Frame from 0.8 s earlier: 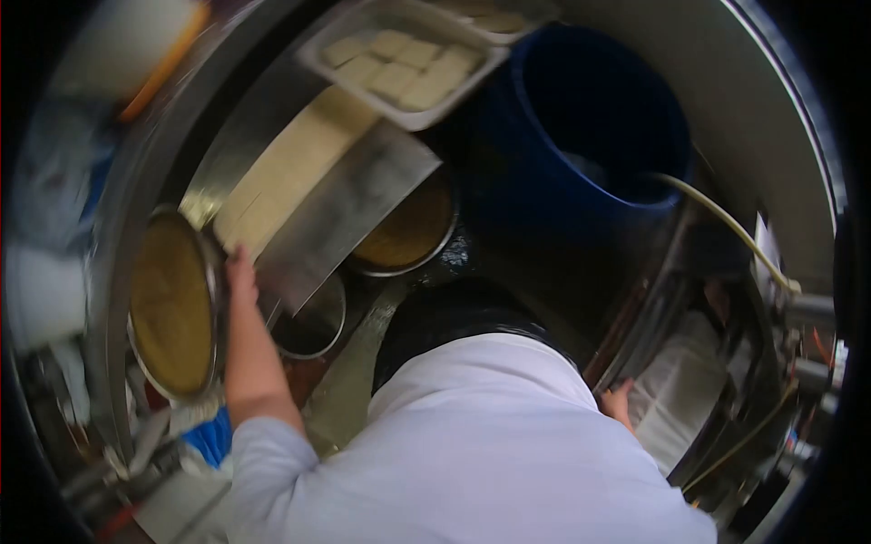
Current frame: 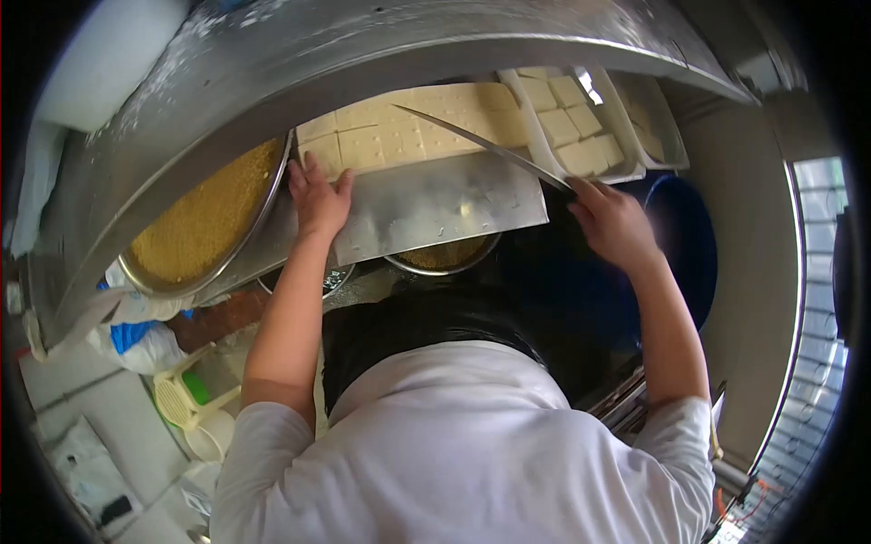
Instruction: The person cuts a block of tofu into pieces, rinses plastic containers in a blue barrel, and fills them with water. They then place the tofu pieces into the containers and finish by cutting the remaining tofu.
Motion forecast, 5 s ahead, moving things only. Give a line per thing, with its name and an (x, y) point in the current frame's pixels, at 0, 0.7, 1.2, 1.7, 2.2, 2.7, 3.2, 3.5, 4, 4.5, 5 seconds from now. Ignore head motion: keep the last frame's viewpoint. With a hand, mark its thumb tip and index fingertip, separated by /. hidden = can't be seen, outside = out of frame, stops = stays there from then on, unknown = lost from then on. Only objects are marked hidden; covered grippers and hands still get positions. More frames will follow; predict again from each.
long knife with orange handle: (493, 148) hidden hidden hidden (486, 147) (495, 177) (472, 201) (463, 219) (437, 211) (444, 201) (444, 201)
square piece of tofu: (320, 152) (320, 152) (320, 152) (320, 152) (324, 160) (328, 167) (329, 170) (332, 170) (310, 199) (504, 138) hidden
left hand: (350, 169)/(305, 152) (361, 175)/(317, 159) (360, 172)/(316, 157) (339, 164)/(301, 155) (326, 131)/(307, 129) (328, 137)/(308, 142) (333, 144)/(316, 142) (331, 148)/(316, 147) (297, 194)/(294, 189) (500, 125)/(492, 128) (590, 43)/(578, 51)

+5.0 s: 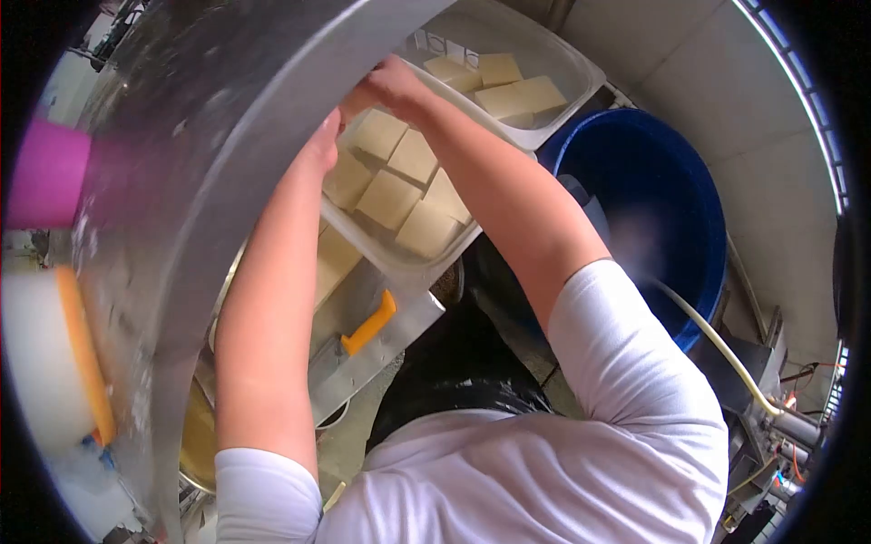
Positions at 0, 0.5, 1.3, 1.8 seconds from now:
long knife with orange handle: (331, 356) (331, 356) (325, 363) (397, 305)
left hand: (331, 74)/(341, 84) (322, 105)/(320, 122) (292, 393)/(299, 389) (282, 431)/(287, 427)
right hand: (335, 78)/(344, 58) (336, 114)/(346, 105) (362, 351)/(347, 336) (467, 383)/(478, 366)

